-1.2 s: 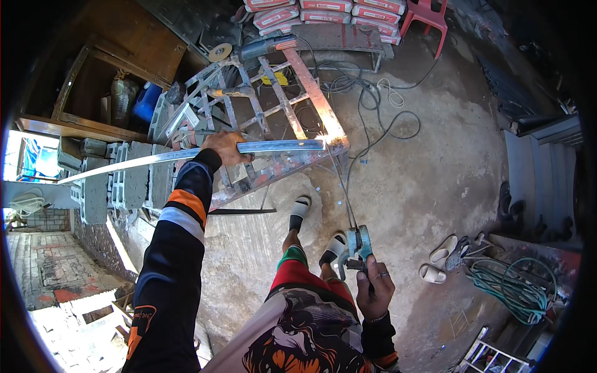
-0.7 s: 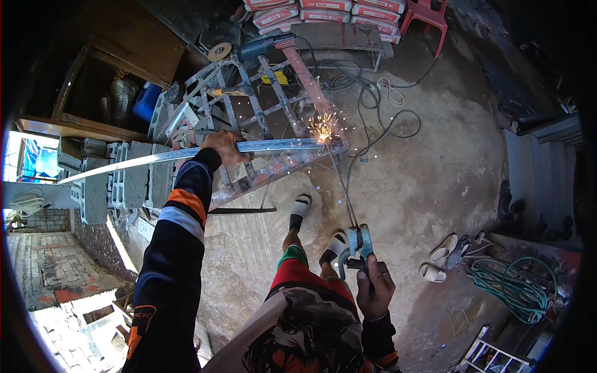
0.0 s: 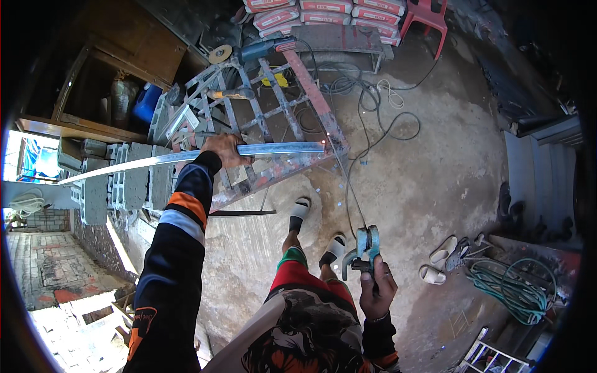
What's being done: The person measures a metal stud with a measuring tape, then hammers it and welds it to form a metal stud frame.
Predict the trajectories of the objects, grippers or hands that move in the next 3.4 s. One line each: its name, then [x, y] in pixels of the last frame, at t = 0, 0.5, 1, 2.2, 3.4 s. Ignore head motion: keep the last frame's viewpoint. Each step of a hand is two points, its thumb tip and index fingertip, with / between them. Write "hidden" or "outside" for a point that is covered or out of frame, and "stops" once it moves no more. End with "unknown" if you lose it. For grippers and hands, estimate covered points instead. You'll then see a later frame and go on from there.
teal welding electrode holder with rod: [368, 247] [364, 248] [363, 248] [332, 107] [334, 106]
hammer with yellow handle: [231, 94] [231, 94] [231, 94] [231, 94] [207, 79]
long silver metal stud: [191, 155] [192, 155] [192, 155] [188, 157] [178, 161]
right hand: [367, 274]/[377, 254] [366, 275]/[376, 255] [366, 275]/[374, 255] [337, 118]/[338, 105] [225, 98]/[228, 91]

